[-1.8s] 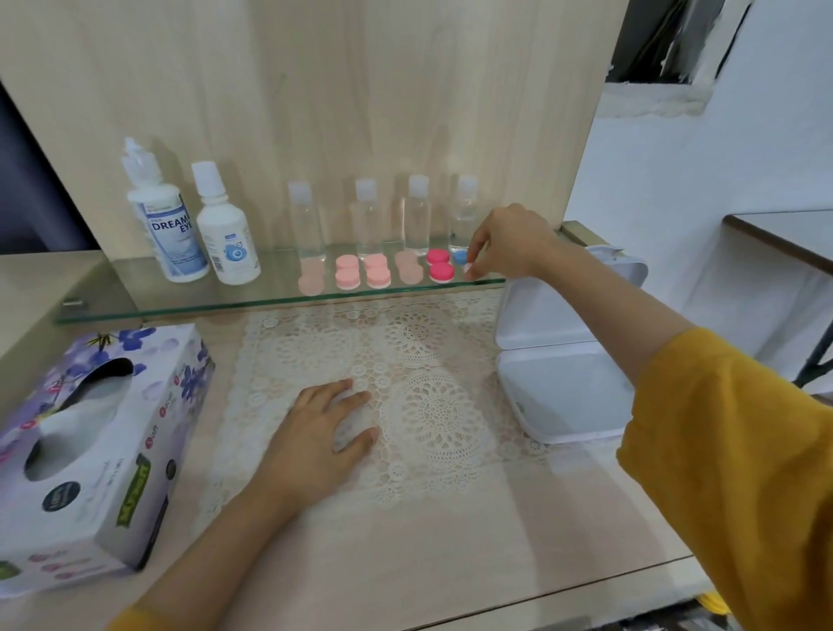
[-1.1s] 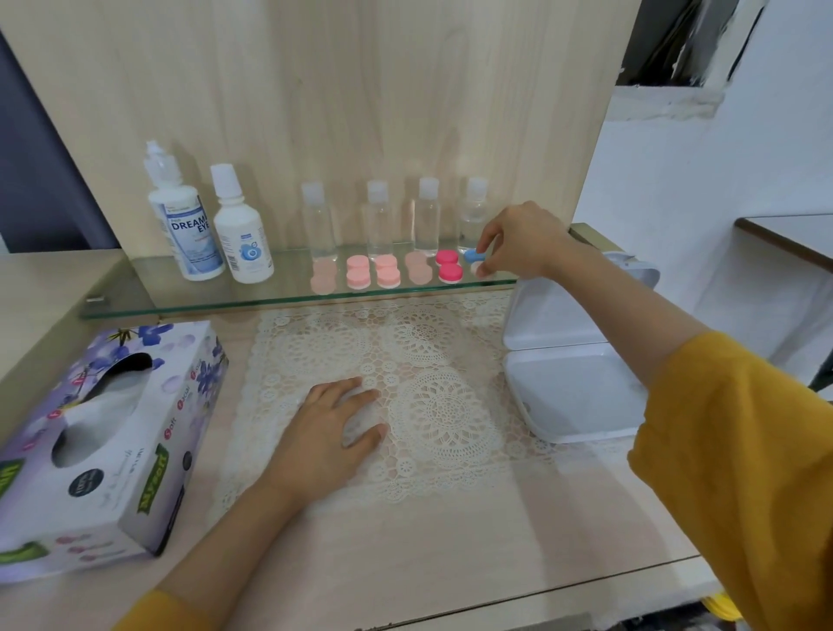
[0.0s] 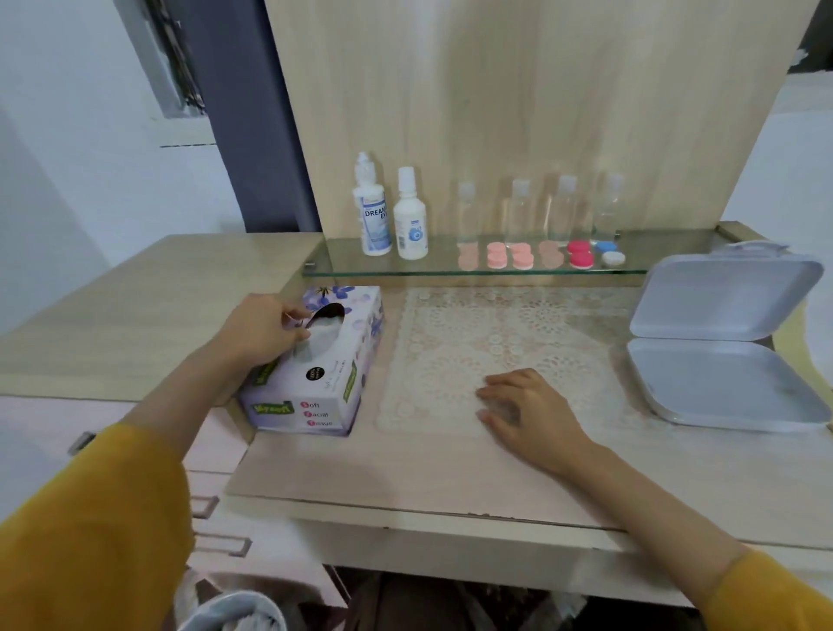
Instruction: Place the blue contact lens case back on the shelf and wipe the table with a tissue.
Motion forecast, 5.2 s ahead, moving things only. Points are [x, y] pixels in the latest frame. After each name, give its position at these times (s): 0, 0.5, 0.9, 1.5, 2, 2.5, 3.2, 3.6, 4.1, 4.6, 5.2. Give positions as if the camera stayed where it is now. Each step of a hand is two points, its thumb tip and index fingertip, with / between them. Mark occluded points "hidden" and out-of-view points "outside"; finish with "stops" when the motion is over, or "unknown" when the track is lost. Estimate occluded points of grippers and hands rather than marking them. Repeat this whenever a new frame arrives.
white tissue: [319, 334] [323, 336] [311, 334] [321, 324] [317, 335] [413, 318] [504, 396] [512, 397] [520, 412] [509, 419] [496, 418]
left hand: [309, 330]/[307, 312] [321, 329]/[316, 327] [328, 295]/[323, 299] [326, 329]/[315, 305] [317, 308]/[305, 309] [424, 274]/[423, 265] [495, 333]/[489, 308] [490, 389]/[490, 356] [502, 355]/[486, 350] [493, 380]/[508, 372] [488, 379]/[491, 378]
right hand: [482, 417]/[482, 404] [479, 412]/[477, 395] [480, 409]/[475, 391] [497, 403]/[491, 393] [491, 414]/[487, 398] [506, 337]/[504, 327] [537, 369]/[517, 366] [546, 364]/[527, 358] [522, 387]/[541, 381] [540, 350]/[541, 374] [520, 414]/[497, 397]

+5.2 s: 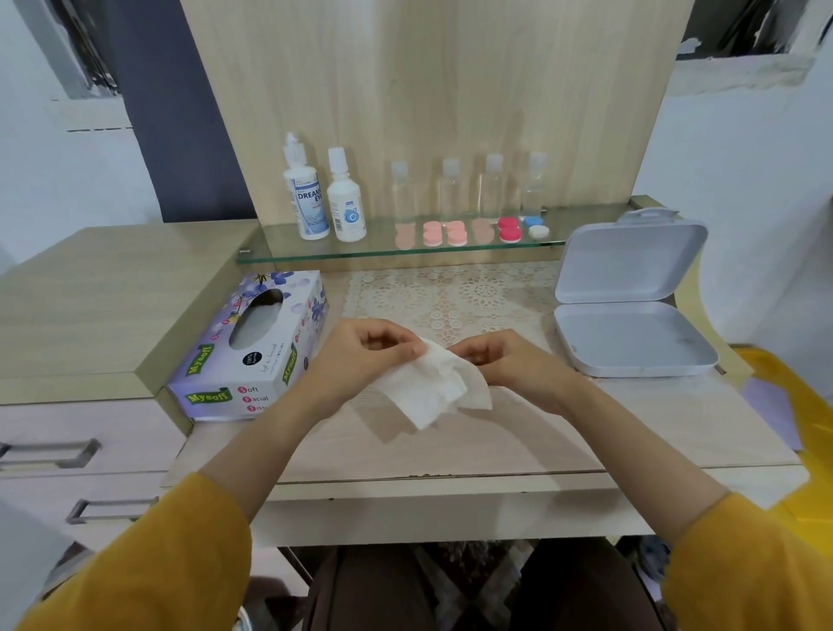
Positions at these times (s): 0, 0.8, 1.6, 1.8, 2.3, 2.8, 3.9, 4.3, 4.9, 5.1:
white tissue: [429, 383] [425, 372] [430, 384] [439, 384] [434, 390] [460, 385] [441, 389] [501, 387] [406, 408] [450, 430]
left hand: [422, 347]/[424, 346] [411, 345]/[401, 334] [431, 373]/[428, 342] [431, 374]/[420, 368] [411, 365]/[428, 356] [440, 365]/[442, 359] [383, 387]/[380, 348] [383, 386]/[382, 349] [368, 381]/[369, 348] [367, 382]/[368, 349]
right hand: [455, 379]/[433, 365] [445, 384]/[436, 351] [436, 382]/[445, 364] [447, 380]/[459, 371] [438, 390]/[453, 368] [460, 373]/[443, 352] [435, 398]/[412, 374] [512, 386]/[483, 361] [409, 410]/[383, 385] [459, 431]/[427, 406]

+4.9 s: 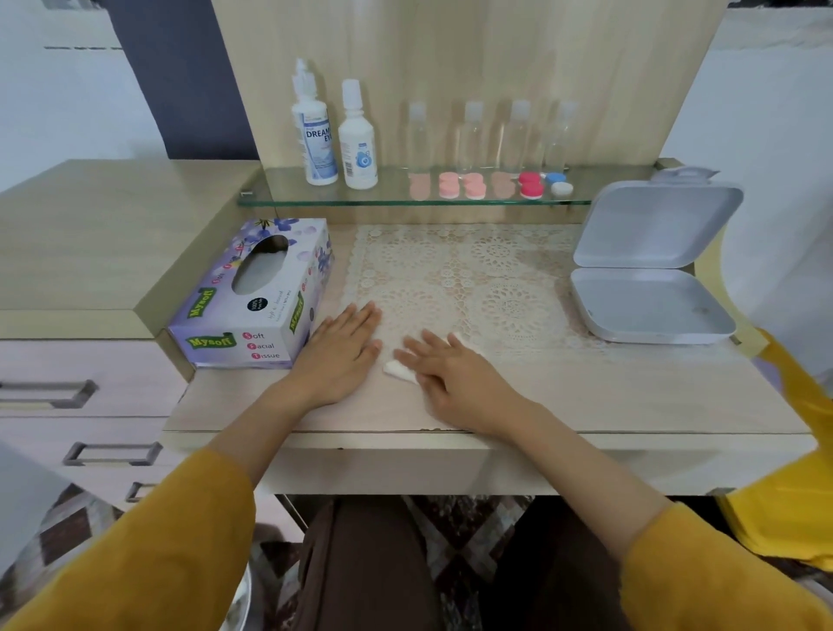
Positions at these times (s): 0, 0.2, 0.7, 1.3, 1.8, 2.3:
white tissue: [416, 364] [462, 388] [506, 317] [407, 391] [476, 369] [272, 444]
left hand: [377, 336]/[378, 302] [375, 336]/[377, 303] [377, 337]/[379, 303] [375, 335]/[377, 301] [374, 341]/[378, 319] [190, 465]/[206, 462]
right hand: [420, 366]/[393, 340] [472, 389]/[439, 362] [522, 321]/[506, 308] [419, 380]/[389, 354] [495, 364]/[482, 358] [260, 428]/[251, 420]

